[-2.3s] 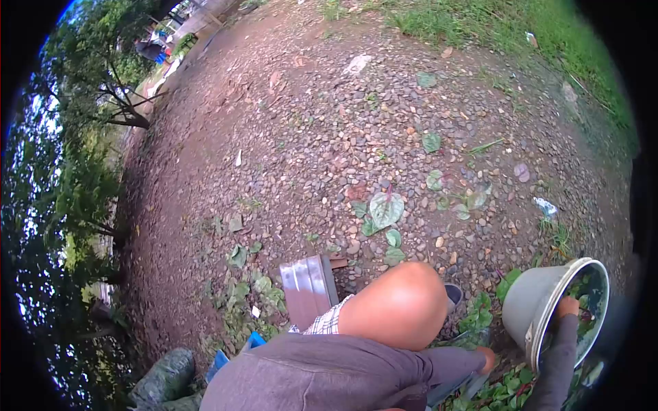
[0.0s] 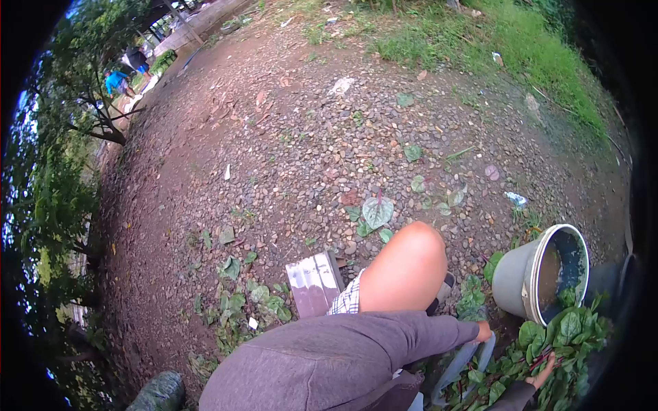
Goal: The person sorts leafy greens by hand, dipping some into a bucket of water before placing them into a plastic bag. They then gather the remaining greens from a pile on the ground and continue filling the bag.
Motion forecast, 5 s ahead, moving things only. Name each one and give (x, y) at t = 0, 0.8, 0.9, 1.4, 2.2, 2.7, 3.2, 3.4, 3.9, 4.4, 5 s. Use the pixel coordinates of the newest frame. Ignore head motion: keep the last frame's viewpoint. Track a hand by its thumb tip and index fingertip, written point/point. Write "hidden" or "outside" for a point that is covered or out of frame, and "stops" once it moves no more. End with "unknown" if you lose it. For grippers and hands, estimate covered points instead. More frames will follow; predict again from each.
clear plastic bag: (461, 365) (456, 364) (463, 359) (478, 367) (471, 359) (470, 361) (477, 363) stops
bunch of red-stemmed leafy greens: (560, 334) (515, 356) (505, 358) (485, 363) (489, 374) (466, 365) (470, 379) stops
bunch of red-stemmed leafy greens: hidden hidden hidden hidden hidden hidden (503, 374) (511, 366) (529, 355) stops
left hand: (484, 338)/(482, 338) (504, 323)/(506, 326) (506, 323)/(508, 324) (512, 338)/(519, 336) (513, 340)/(513, 341) (506, 340)/(497, 335) (522, 384)/(525, 377) (514, 367)/(508, 363) (525, 362)/(524, 364) stops
right hand: (554, 356)/(551, 349) (482, 376)/(493, 372) (472, 373)/(489, 368) (465, 372)/(469, 367) (501, 357)/(501, 354) (446, 356)/(445, 351) (485, 368)/(485, 372) (502, 367)/(500, 368) outside unknown

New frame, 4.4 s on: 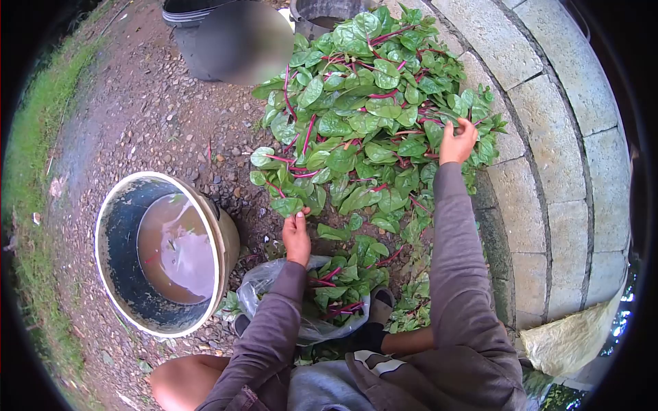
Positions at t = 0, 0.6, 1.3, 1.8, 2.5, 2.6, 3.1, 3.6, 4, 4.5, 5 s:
bunch of red-stemmed leafy greens: (288, 206) (285, 206) (270, 218) (258, 227) (299, 236) (294, 230) (308, 218) (291, 247) (300, 262) (290, 258) (293, 262)
left hand: (299, 212)/(303, 209) (295, 216)/(301, 214) (285, 218)/(289, 218) (272, 239)/(275, 232) (311, 249)/(315, 241) (305, 243)/(310, 236) (314, 231)/(320, 229) (297, 249)/(300, 246) (292, 259)/(302, 255) (291, 266)/(293, 259) (299, 266)/(299, 256)
right hand: (447, 123)/(458, 123) (350, 89)/(328, 55) (356, 66)/(342, 56) (388, 206)/(376, 201) (358, 239)/(358, 244) (360, 241)/(359, 246) (402, 209)/(417, 210) (350, 262)/(348, 245) (385, 292)/(380, 282) (437, 296)/(435, 284) (359, 258)/(357, 242)

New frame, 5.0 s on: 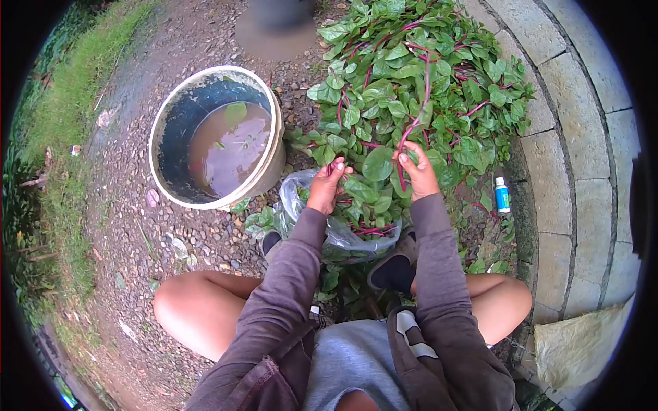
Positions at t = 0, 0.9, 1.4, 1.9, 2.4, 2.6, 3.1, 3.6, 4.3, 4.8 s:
bunch of red-stemmed leafy greens: (337, 164) (361, 182) (337, 151) (319, 136) (316, 125) (310, 136) (308, 136) (325, 137) (319, 148) (327, 137)
left hand: (343, 166)/(344, 162) (357, 172)/(364, 177) (333, 151)/(342, 152) (318, 140)/(314, 135) (331, 139)/(327, 133) (309, 140)/(312, 139) (309, 138)/(310, 135) (331, 137)/(332, 137) (324, 151)/(321, 147) (334, 146)/(333, 146)
right hand: (399, 156)/(399, 144) (421, 171)/(417, 158) (386, 140)/(394, 121) (388, 144)/(385, 150) (319, 133)/(320, 133) (343, 101)/(341, 102) (375, 65)/(369, 58) (337, 125)/(338, 131) (361, 88)/(372, 91) (338, 163)/(341, 162)

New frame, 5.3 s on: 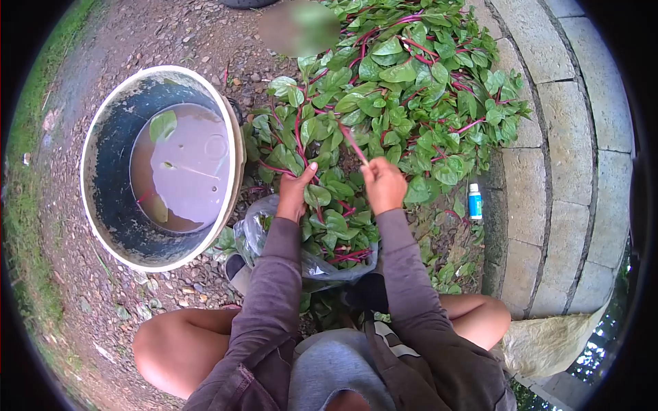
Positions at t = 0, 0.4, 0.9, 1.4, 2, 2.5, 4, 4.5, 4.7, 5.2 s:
right hand: (364, 171)/(372, 172) (370, 169)/(374, 170) (338, 182)/(345, 179) (462, 201)/(469, 202) (393, 141)/(391, 130) (359, 160)/(371, 156) (397, 192)/(396, 189) (378, 214)/(386, 209) (377, 210)/(384, 205) (483, 203)/(476, 199)

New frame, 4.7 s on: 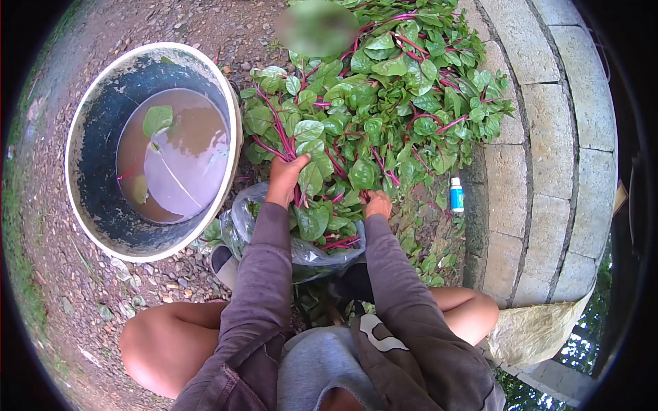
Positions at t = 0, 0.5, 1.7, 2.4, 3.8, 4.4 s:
left hand: (309, 155)/(305, 145) (313, 156)/(307, 145) (301, 160)/(297, 153) (297, 164)/(292, 152) (291, 153)/(291, 155) (306, 153)/(301, 149)
right hand: (363, 200)/(370, 196) (474, 189)/(466, 185) (430, 66)/(427, 84) (345, 163)/(342, 168) (351, 181)/(355, 171) (366, 162)/(371, 158)

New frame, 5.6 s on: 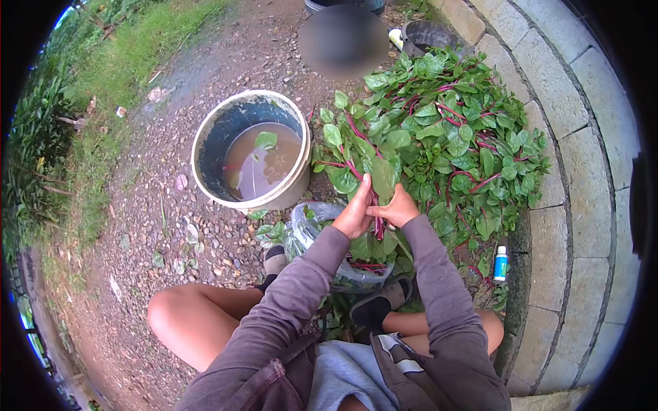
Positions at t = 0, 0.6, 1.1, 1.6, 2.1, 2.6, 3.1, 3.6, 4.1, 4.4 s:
clear plastic bag: (334, 257) (334, 257) (334, 257) (334, 257) (334, 257) (333, 254) (323, 264) (324, 278) (321, 284) (327, 274)
bunch of red-stemmed leafy greens: (366, 164) (289, 71) (263, 140) (228, 148) (212, 132) (277, 156) (326, 195) (319, 250) (314, 252) (320, 246)
left hand: (367, 174)/(391, 175) (291, 153)/(292, 141) (231, 179)/(229, 185) (224, 178)/(222, 183) (252, 222)/(242, 213) (310, 228)/(288, 215) (296, 218)/(303, 217) (286, 220)/(292, 216) (281, 233)/(291, 225) (284, 243)/(288, 223)
right hand: (367, 212)/(388, 186) (325, 122)/(338, 88) (254, 161)/(255, 159) (250, 122)/(235, 120) (256, 92)/(241, 89) (331, 177)/(319, 144) (347, 240)/(355, 224) (349, 286)/(344, 273) (354, 298)/(341, 282) (356, 285)/(342, 263)

